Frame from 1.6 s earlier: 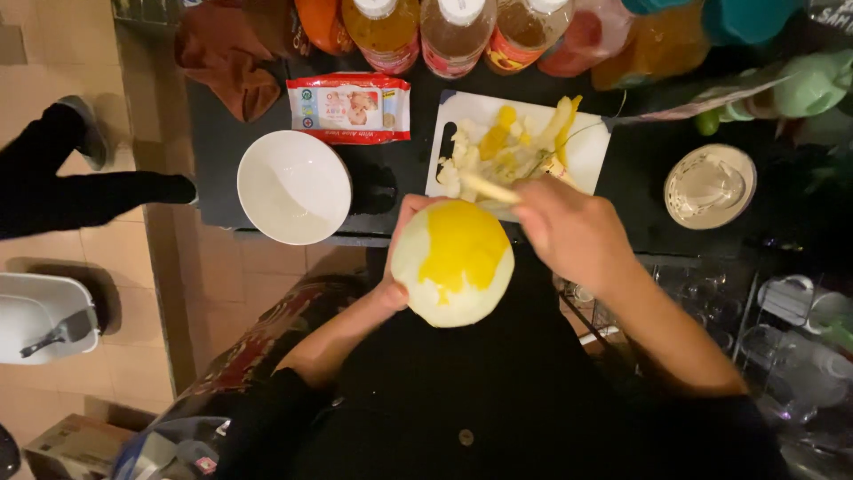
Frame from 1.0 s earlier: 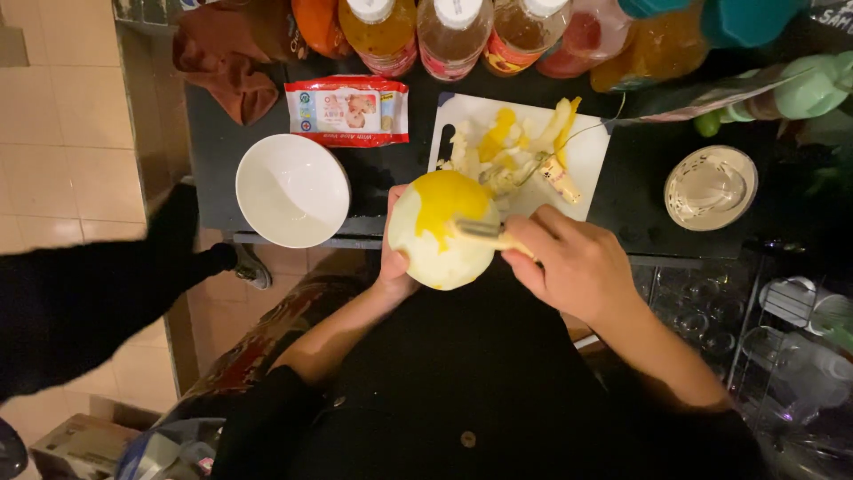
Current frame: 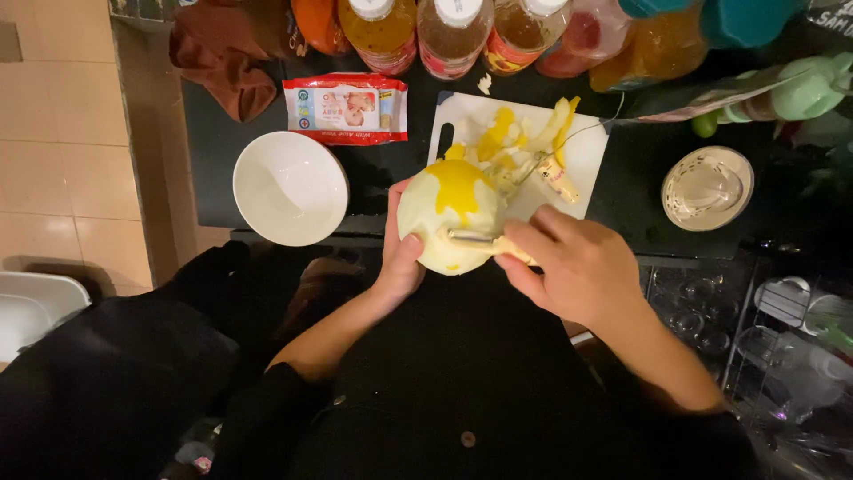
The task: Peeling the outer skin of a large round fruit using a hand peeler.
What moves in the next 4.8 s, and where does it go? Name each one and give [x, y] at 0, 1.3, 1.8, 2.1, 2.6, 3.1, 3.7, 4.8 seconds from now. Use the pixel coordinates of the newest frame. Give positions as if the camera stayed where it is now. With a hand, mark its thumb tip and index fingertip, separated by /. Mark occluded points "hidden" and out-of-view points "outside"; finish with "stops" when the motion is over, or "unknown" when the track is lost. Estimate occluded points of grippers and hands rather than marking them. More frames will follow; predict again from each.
large round yellow melon, partly peeled: [450, 217] [439, 218] [443, 223] [456, 245] [438, 229] [440, 221] [444, 223] [449, 221]
cream-handled hand peeler: [496, 244] [485, 232] [483, 225] [500, 193] [523, 187] [491, 237] [492, 227] [493, 239]
left hand: [417, 238]/[423, 180] [434, 259]/[397, 187] [433, 259]/[406, 189] [443, 290]/[420, 198] [418, 264]/[404, 187] [418, 260]/[405, 184] [424, 258]/[407, 189] [443, 248]/[417, 179]
right hand: [502, 264]/[507, 241] [486, 252]/[497, 233] [486, 239]/[499, 228] [504, 208]/[520, 203] [542, 194]/[529, 199] [495, 256]/[500, 227] [494, 244]/[502, 217] [499, 252]/[505, 232]

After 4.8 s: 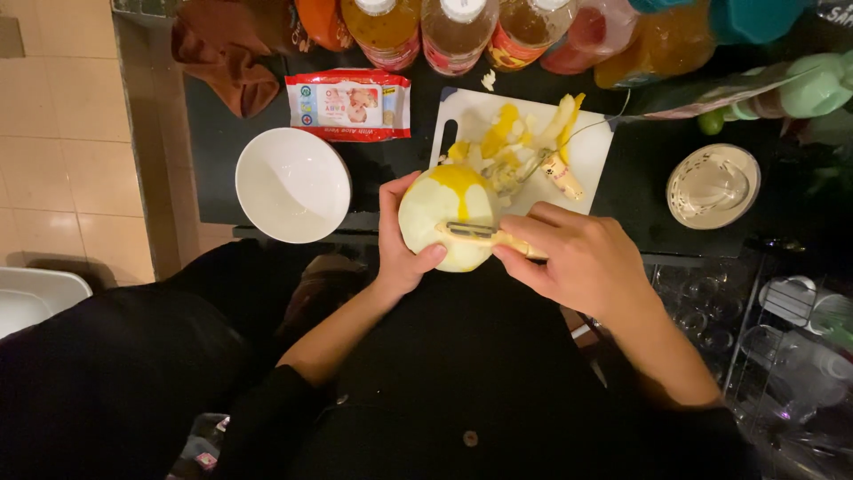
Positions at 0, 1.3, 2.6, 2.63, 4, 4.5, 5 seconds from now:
large round yellow melon, partly peeled: [449, 219] [454, 221] [447, 219] [447, 219] [418, 235] [429, 239] [428, 247]
cream-handled hand peeler: [494, 237] [508, 240] [541, 178] [542, 175] [547, 196] [535, 194] [486, 248]
left hand: [444, 246]/[418, 177] [449, 255]/[423, 178] [427, 240]/[417, 178] [427, 241]/[417, 178] [359, 236]/[425, 177] [394, 265]/[417, 181] [402, 280]/[412, 190]
right hand: [500, 251]/[506, 230] [517, 256]/[517, 229] [531, 190]/[544, 178] [535, 188]/[542, 177] [560, 177]/[527, 173] [542, 206]/[532, 186] [487, 265]/[493, 236]

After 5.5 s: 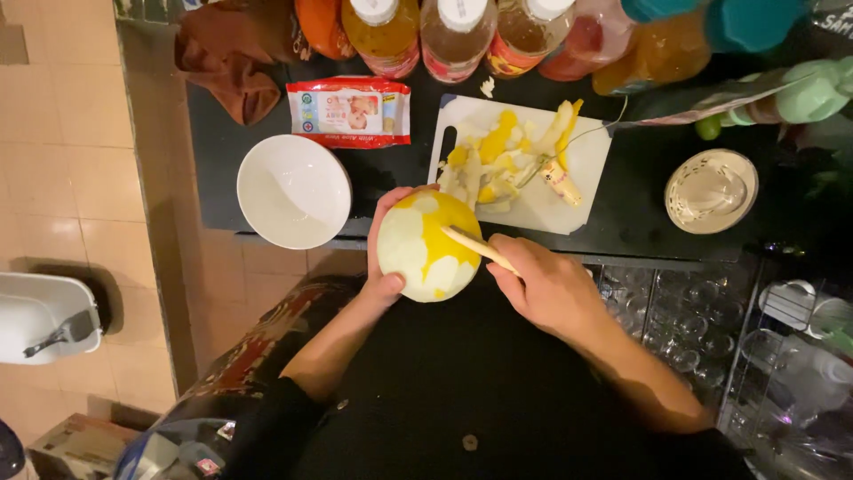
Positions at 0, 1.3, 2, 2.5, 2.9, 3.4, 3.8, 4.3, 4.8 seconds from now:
large round yellow melon, partly peeled: [429, 245] [422, 227] [438, 225] [436, 214] [438, 214] [437, 214] [438, 217] [439, 221] [438, 225]
cream-handled hand peeler: [489, 252] [517, 225] [498, 219] [479, 225] [480, 222] [476, 223] [476, 229] [478, 226] [477, 212]
left hand: [401, 280]/[411, 188] [372, 239]/[412, 203] [425, 240]/[413, 178] [425, 226]/[411, 175] [428, 224]/[412, 176] [422, 226]/[411, 176] [418, 228]/[414, 175] [423, 233]/[415, 177] [427, 247]/[409, 179]
right hand: [492, 272]/[496, 240] [522, 233]/[506, 234] [496, 234]/[497, 208] [476, 239]/[496, 226] [475, 237]/[487, 222] [475, 236]/[489, 219] [493, 237]/[493, 220] [483, 235]/[492, 223] [483, 223]/[494, 215]

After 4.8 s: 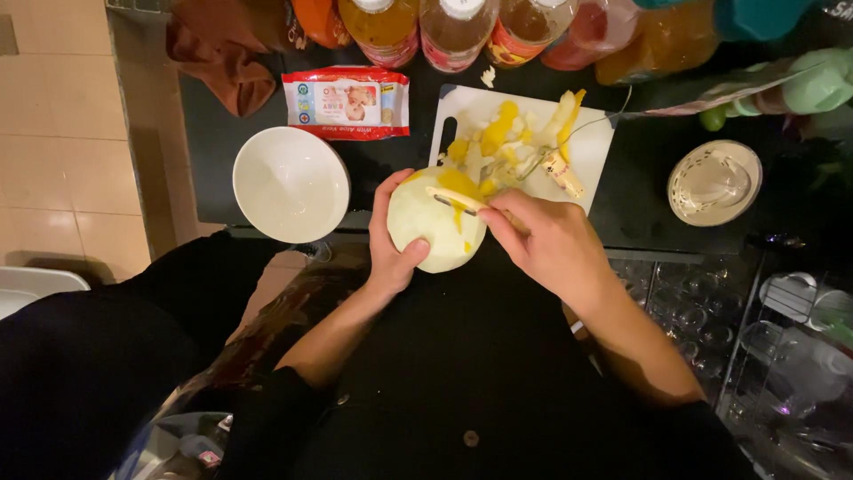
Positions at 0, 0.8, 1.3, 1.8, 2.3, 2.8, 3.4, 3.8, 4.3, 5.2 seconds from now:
large round yellow melon, partly peeled: [437, 219] [445, 232] [449, 235] [458, 244] [442, 228] [435, 222] [434, 223] [436, 229] [436, 233] [426, 219]
cream-handled hand peeler: [476, 205] [483, 196] [490, 194] [510, 179] [543, 200] [499, 227] [490, 226] [490, 205] [524, 209] [492, 214]
left hand: [426, 241]/[407, 174] [440, 257]/[419, 184] [439, 251]/[426, 187] [449, 275]/[430, 191] [416, 249]/[420, 176] [414, 248]/[406, 172] [432, 260]/[395, 179] [434, 268]/[396, 184] [410, 265]/[408, 177] [435, 267]/[374, 184]
right hand: [483, 216]/[493, 208] [489, 206]/[504, 207] [494, 202]/[507, 201] [511, 186]/[527, 189] [534, 186]/[532, 191] [508, 238]/[502, 240] [488, 239]/[500, 238] [489, 221]/[496, 220] [531, 205]/[521, 215] [487, 228]/[491, 218]

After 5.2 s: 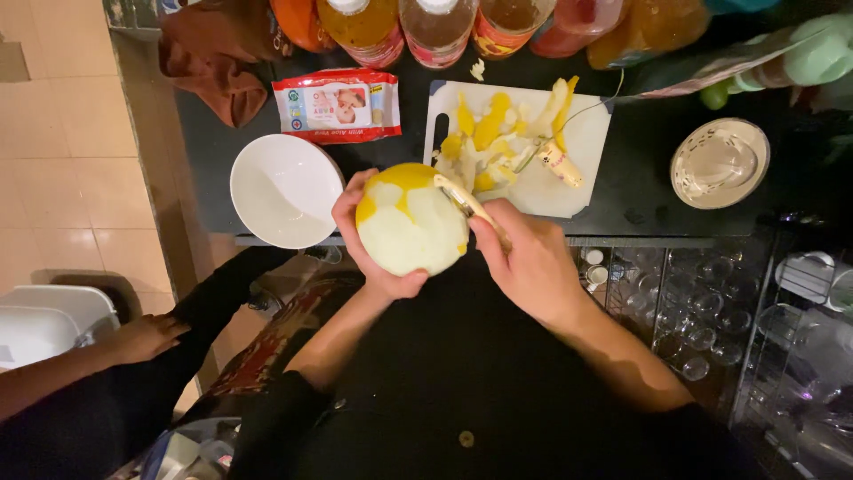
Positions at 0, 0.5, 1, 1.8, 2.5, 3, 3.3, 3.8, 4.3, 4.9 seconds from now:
large round yellow melon, partly peeled: [412, 220] [415, 233] [414, 224] [420, 231] [417, 225] [425, 235] [410, 220] [416, 229] [383, 226] [425, 217]
cream-handled hand peeler: [477, 211] [503, 202] [481, 231] [489, 256] [484, 230] [508, 161] [538, 147] [504, 203] [533, 175] [528, 174]
left hand: [423, 268]/[358, 189] [386, 279]/[376, 175] [383, 262]/[380, 170] [362, 258]/[398, 175] [370, 255]/[398, 176] [365, 275]/[398, 175] [348, 225]/[391, 189] [364, 250]/[408, 172] [318, 214]/[404, 173] [383, 241]/[397, 167]
right hand: [473, 226]/[477, 215] [512, 216]/[503, 222] [479, 244]/[488, 228] [487, 267]/[485, 252] [481, 245]/[482, 227] [505, 179]/[507, 180] [537, 157]/[537, 160] [496, 216]/[495, 214] [507, 204]/[525, 173] [506, 202]/[525, 162]

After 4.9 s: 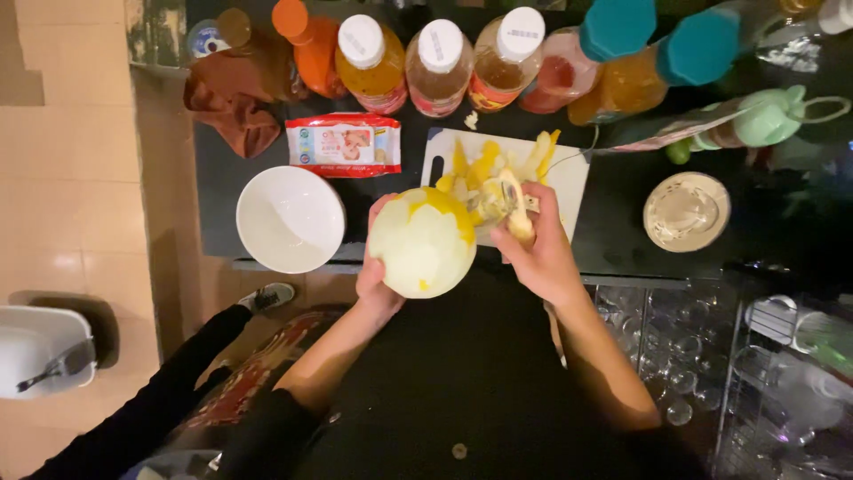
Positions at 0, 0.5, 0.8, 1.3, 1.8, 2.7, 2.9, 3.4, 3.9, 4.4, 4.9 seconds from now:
large round yellow melon, partly peeled: [421, 243] [404, 236] [416, 248] [416, 249] [413, 240] [422, 249] [422, 244] stops
cream-handled hand peeler: [516, 208] [545, 229] [537, 236] [485, 260] [470, 260] [487, 286] [480, 284] [502, 247] [491, 257] [476, 260] [472, 252]
left hand: [381, 262]/[397, 196] [349, 242]/[389, 212] [362, 243]/[410, 217] [362, 257]/[401, 206] [356, 250]/[406, 221] [358, 247]/[410, 225] [361, 244]/[412, 220] [357, 239]/[411, 212] stops
right hand: [495, 232]/[514, 197] [564, 200]/[534, 194] [553, 203]/[512, 222] [490, 266]/[488, 257] [480, 266]/[473, 253] [491, 262]/[477, 295] [482, 269]/[465, 300] [511, 253]/[494, 253] [488, 264]/[473, 259] [480, 258]/[484, 258] [478, 258]/[486, 254]

